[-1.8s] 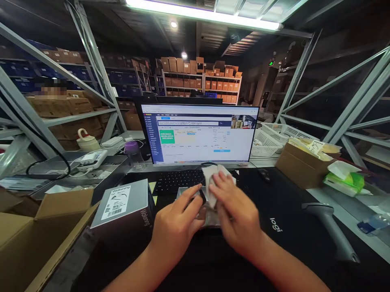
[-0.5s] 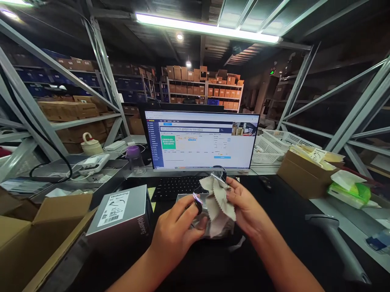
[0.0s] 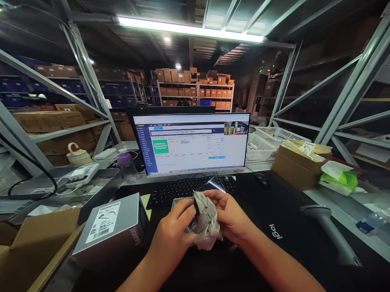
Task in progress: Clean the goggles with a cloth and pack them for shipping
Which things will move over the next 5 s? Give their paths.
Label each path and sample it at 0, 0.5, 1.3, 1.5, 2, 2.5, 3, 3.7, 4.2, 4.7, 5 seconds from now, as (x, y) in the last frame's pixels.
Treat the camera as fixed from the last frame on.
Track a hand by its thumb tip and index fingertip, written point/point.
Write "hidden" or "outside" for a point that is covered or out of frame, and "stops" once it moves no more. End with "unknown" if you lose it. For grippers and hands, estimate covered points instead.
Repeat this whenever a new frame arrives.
clear goggles with black arms: (208, 196) (217, 204) (195, 193) (196, 194) (189, 196) (204, 199) (189, 196) (203, 228) (203, 220) (190, 217) (195, 214)
light grey cleaning cloth: (206, 219) (226, 202) (199, 231) (193, 232) (193, 227) (216, 218) (199, 225) (226, 236) (226, 200) (197, 204) (202, 192)
left hand: (195, 219)/(202, 211) (204, 225)/(206, 223) (185, 221)/(188, 204) (185, 225)/(190, 205) (187, 228)/(188, 203) (190, 233)/(201, 216) (200, 228)/(190, 197) (192, 234)/(205, 213) (189, 226)/(194, 213) (184, 217)/(186, 203) (186, 216)/(189, 203)
right hand: (204, 219)/(203, 197) (225, 192)/(224, 184) (193, 230)/(194, 226) (189, 230)/(191, 234) (192, 225)/(193, 230) (208, 202)/(211, 205) (198, 218)/(198, 223) (219, 227)/(221, 234) (228, 197)/(229, 195) (200, 225)/(184, 213) (207, 209)/(190, 207)

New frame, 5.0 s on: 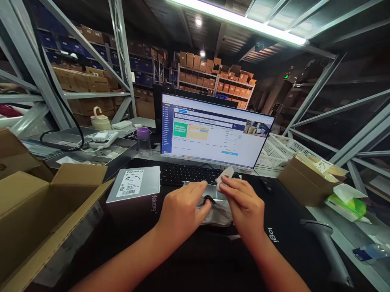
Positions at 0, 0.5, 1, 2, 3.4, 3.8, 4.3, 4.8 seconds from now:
clear goggles with black arms: (213, 196) (215, 187) (218, 196) (226, 206) (225, 206) (226, 207) (212, 194) (209, 187)
light grey cleaning cloth: (225, 178) (239, 178) (217, 191) (239, 195) (223, 199) (215, 199) (205, 198) (214, 203)
left hand: (204, 196)/(209, 185) (200, 192)/(205, 180) (204, 197)/(213, 178) (208, 205)/(219, 184) (206, 203)/(217, 188) (211, 203)/(218, 186) (200, 196)/(209, 181) (198, 192)/(203, 178)
right hand: (226, 195)/(214, 188) (247, 181)/(244, 177) (221, 197)/(218, 186) (239, 198)/(232, 188) (224, 203)/(225, 197) (217, 203)/(213, 212) (212, 200)/(209, 200) (217, 207)/(207, 216)

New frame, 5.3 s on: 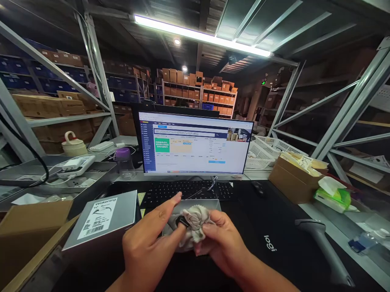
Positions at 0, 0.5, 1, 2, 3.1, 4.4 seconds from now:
clear goggles with black arms: (191, 208) (190, 210) (190, 211) (192, 205) (193, 207) (189, 223)
light grey cleaning cloth: (196, 225) (193, 233) (195, 231) (230, 201) (235, 198) (214, 230)
left hand: (175, 216)/(180, 199) (173, 217)/(178, 200) (174, 219)/(177, 202) (174, 215)/(180, 198) (174, 215)/(182, 199) (180, 221)/(189, 207)
right hand: (202, 228)/(195, 227) (201, 236)/(196, 243) (205, 233)/(198, 238) (235, 196)/(232, 194) (238, 193)/(239, 195) (211, 234)/(221, 218)

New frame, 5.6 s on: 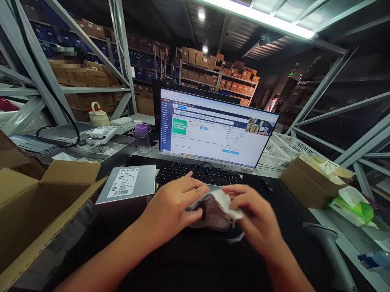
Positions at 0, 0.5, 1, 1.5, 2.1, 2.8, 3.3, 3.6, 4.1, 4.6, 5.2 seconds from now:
clear goggles with black arms: (205, 208) (208, 208) (205, 210) (211, 213) (216, 211) (220, 184) (225, 183) (224, 183) (228, 188) (214, 179) (218, 176)
light grey cleaning cloth: (219, 208) (250, 190) (220, 219) (212, 224) (213, 224) (221, 211) (231, 201) (225, 206) (230, 219) (254, 177) (216, 207)
left hand: (199, 202)/(211, 192) (196, 200)/(208, 191) (199, 202)/(211, 193) (208, 209)/(217, 203) (210, 208)/(224, 202) (209, 211)/(218, 199) (203, 216)/(222, 197) (206, 209)/(219, 194) (196, 217)/(223, 207) (195, 208)/(212, 190) (202, 210)/(216, 193)
right hand: (233, 206)/(231, 209) (275, 195)/(272, 195) (232, 222)/(227, 221) (220, 218)/(232, 219) (225, 225)/(234, 221) (222, 216)/(240, 219) (241, 186)/(248, 193) (219, 205)/(232, 214) (234, 200)/(247, 205) (260, 180)/(266, 172) (220, 220)/(206, 212)

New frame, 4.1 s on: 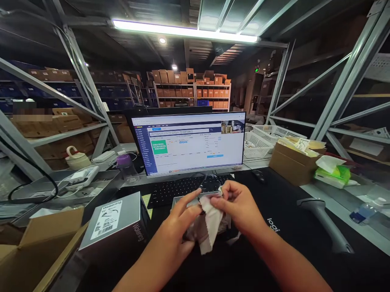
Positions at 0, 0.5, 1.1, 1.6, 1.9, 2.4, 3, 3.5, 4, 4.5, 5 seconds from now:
clear goggles with black arms: (208, 193) (194, 189) (195, 185) (188, 192) (184, 189) (197, 192) (192, 192) (201, 191) (197, 190) (204, 192) (191, 189)
light grey cleaning cloth: (209, 222) (227, 176) (195, 216) (211, 197) (201, 219) (199, 230) (191, 227) (205, 218) (192, 221) (216, 191) (186, 226)
left hand: (185, 231)/(205, 213) (182, 222)/(193, 200) (188, 221)/(196, 202) (186, 226)/(188, 196) (187, 222)/(183, 195) (190, 231)/(196, 200) (191, 227)/(190, 195) (194, 228)/(200, 202) (188, 226)/(193, 198) (186, 227)/(203, 206) (188, 225)/(190, 196)
right hand: (208, 204)/(225, 204) (233, 178)/(236, 169) (202, 226)/(183, 223) (205, 212)/(202, 204) (210, 195)/(210, 184) (191, 227)/(197, 214) (192, 235)/(187, 229) (207, 208)/(198, 205) (193, 220)/(193, 229) (218, 184)/(215, 186) (189, 230)/(193, 241)

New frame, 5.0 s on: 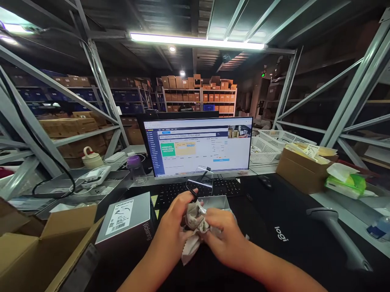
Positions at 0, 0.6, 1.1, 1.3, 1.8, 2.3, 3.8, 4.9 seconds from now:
clear goggles with black arms: (199, 191) (209, 191) (217, 195) (212, 199) (209, 196) (204, 196) (208, 193) (207, 208)
light grey cleaning cloth: (194, 227) (209, 215) (221, 201) (220, 195) (221, 200) (208, 216) (207, 207) (230, 198)
left hand: (196, 227)/(198, 198) (195, 222)/(204, 206) (200, 219)/(210, 210) (197, 213)/(203, 209) (197, 214)/(201, 213) (190, 210)/(196, 210) (196, 216)/(197, 215) (200, 212)/(195, 211)
right hand: (198, 231)/(201, 243) (204, 222)/(202, 218) (226, 195)/(231, 205) (227, 192)/(229, 203) (227, 198)/(229, 207) (198, 226)/(196, 211) (211, 203)/(208, 199) (238, 201)/(232, 200)

